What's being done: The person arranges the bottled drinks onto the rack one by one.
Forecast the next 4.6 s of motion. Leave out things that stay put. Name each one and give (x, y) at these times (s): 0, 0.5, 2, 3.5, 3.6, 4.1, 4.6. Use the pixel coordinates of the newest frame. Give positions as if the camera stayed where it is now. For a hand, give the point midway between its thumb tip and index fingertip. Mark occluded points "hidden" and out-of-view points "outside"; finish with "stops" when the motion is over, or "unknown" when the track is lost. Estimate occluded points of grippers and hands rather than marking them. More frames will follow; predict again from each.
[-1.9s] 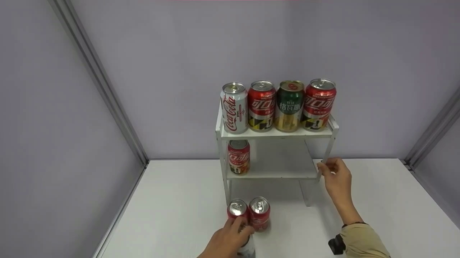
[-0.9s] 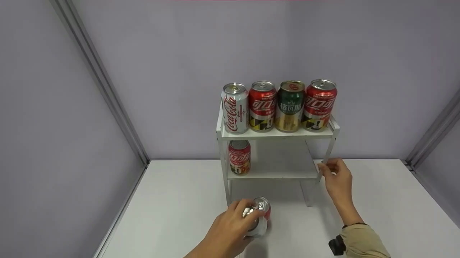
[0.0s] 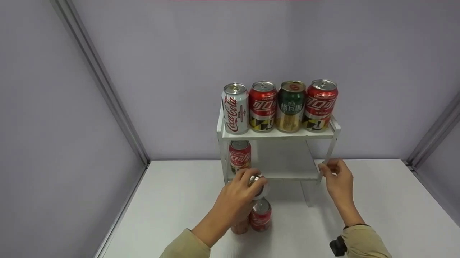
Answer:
white Coca-Cola can: (258, 188) (261, 169) (266, 156) hidden hidden hidden hidden
left hand: (261, 187) (266, 171) (270, 151) (268, 154) (268, 152) stops

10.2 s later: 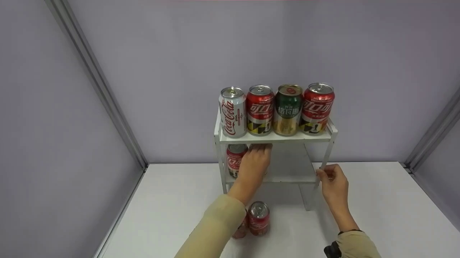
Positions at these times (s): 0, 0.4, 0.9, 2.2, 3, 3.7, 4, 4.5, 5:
red Coca-Cola can: (259, 219) (259, 219) (259, 219) (259, 219) (261, 219) (261, 218) (261, 218) (264, 219) (275, 213)
left hand: (265, 151) (262, 151) (262, 152) (273, 199) (268, 214) (268, 217) (267, 219) (270, 221) (280, 215)

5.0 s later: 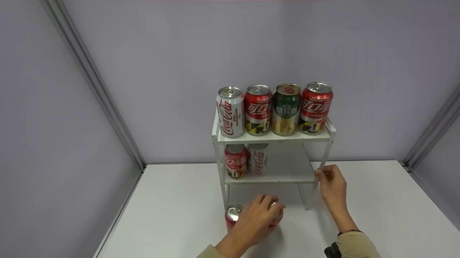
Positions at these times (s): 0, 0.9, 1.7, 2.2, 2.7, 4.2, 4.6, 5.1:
red Coca-Cola can: (274, 214) (286, 183) (286, 167) (287, 162) (286, 163) (283, 160) stops
left hand: (279, 215) (291, 182) (293, 166) (293, 160) (291, 155) (280, 150) stops

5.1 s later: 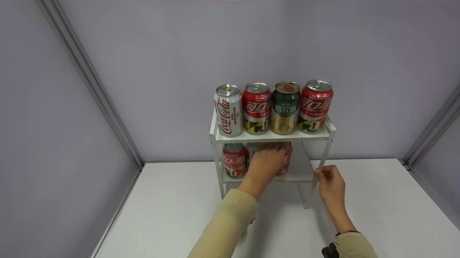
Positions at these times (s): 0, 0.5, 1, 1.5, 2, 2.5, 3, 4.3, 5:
red Coca-Cola can: (234, 220) (234, 220) (234, 220) (234, 220) (234, 220) (234, 220) (234, 220) (236, 221) (253, 220)
left hand: (280, 149) (281, 154) (280, 154) (285, 149) (289, 168) (272, 211) (248, 221) (243, 220) (262, 220)

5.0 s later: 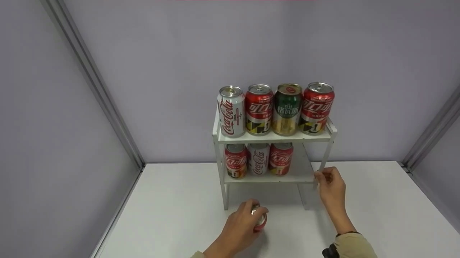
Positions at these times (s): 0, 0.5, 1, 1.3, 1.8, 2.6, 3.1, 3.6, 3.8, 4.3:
red Coca-Cola can: (258, 218) (283, 205) (302, 184) (306, 175) (305, 166) (307, 160) stops
left hand: (264, 221) (287, 209) (308, 188) (310, 178) (311, 169) (312, 154) (306, 155) (308, 155) (310, 156) (302, 154)

